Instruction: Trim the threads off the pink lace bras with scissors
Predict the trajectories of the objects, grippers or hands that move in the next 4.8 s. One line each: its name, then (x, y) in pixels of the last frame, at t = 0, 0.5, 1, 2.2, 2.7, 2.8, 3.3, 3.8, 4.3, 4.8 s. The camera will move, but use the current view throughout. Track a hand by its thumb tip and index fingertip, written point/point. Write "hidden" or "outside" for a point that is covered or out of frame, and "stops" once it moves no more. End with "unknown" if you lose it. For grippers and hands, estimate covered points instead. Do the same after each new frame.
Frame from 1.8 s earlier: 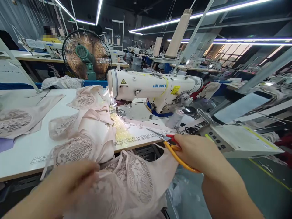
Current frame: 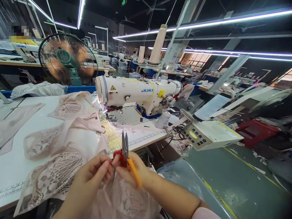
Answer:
scissors with red and orange handles: (126, 157) (127, 161) (123, 162) (106, 140) (147, 172) (146, 177) (147, 170) (137, 163) (123, 158) (125, 160)
pink lace bra: (125, 198) (124, 189) (121, 188) (133, 189) stops
pink lace bra: (62, 155) (62, 155) (62, 155) (28, 176) (112, 208) (117, 207) (128, 196) (111, 196) (102, 201) (115, 194)
right hand: (114, 174)/(115, 167) (114, 172)/(115, 167) (116, 167)/(116, 167) (96, 160)/(106, 149) (138, 187)/(143, 179) (141, 186)/(146, 182) (141, 176)/(146, 173) (141, 182)/(145, 167) (129, 177)/(133, 156) (125, 190)/(124, 171)

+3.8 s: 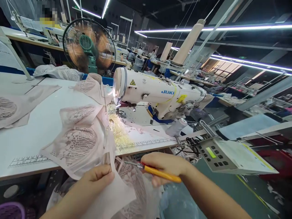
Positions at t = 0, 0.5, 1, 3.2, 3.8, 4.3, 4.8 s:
scissors with red and orange handles: (145, 168) (130, 158) (133, 162) (112, 143) (135, 166) (154, 175) (144, 177)
pink lace bra: (114, 198) (103, 199) (121, 198) (130, 207) (128, 201) (139, 199) (151, 202)
left hand: (119, 174)/(112, 188) (110, 173)/(108, 186) (111, 182)/(118, 184) (97, 182)/(89, 168) (103, 169)/(93, 155) (110, 172)/(100, 162) (138, 176)/(143, 176)
right hand: (148, 192)/(153, 175) (134, 180)/(141, 159) (132, 197)/(129, 173) (99, 164)/(108, 156) (122, 179)/(126, 168) (139, 177)/(143, 175) (140, 181)/(145, 178)

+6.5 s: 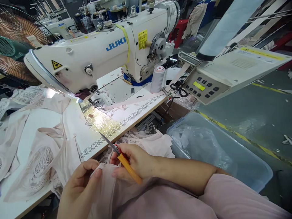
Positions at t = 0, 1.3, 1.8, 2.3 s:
scissors with red and orange handles: (120, 156) (131, 159) (132, 158) (127, 156)
right hand: (112, 183)/(115, 163) (135, 170)/(140, 163) (132, 177)/(141, 161) (121, 180)/(135, 155)

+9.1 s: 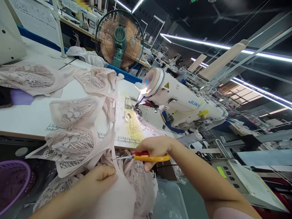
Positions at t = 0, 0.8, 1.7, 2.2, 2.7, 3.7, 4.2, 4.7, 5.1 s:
scissors with red and orange handles: (139, 156) (162, 175) (185, 180) (163, 175) (206, 181) (175, 173) (175, 173) (171, 171) (176, 175)
pink lace bra: (116, 198) (138, 184) (162, 185) (172, 185) (183, 185) (155, 177) (161, 181) (164, 185) (168, 183)
left hand: (123, 176)/(110, 185) (124, 162)/(119, 150) (156, 160)/(143, 162) unknown
right hand: (145, 181)/(147, 160) (149, 181)/(156, 176) (175, 177)/(174, 176) (167, 194)/(171, 183) (192, 170)/(187, 167) (166, 166)/(162, 164) (167, 170)/(165, 172) (166, 170)/(171, 172) (172, 175)/(175, 177)

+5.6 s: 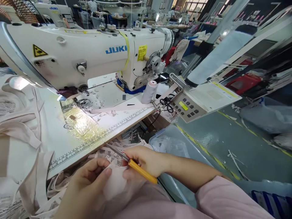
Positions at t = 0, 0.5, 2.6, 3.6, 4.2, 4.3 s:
scissors with red and orange handles: (130, 162) (138, 159) hidden (103, 169) (83, 150) (81, 153)
pink lace bra: (116, 186) (120, 186) (112, 193) (100, 218) (89, 187) (89, 184)
left hand: (116, 167)/(111, 169) (114, 164)/(112, 169) (96, 170)/(94, 172) (89, 178)/(91, 178) (60, 170)/(61, 166) (59, 168)/(63, 168)
right hand: (122, 181)/(131, 171) (144, 195)/(150, 163) unknown

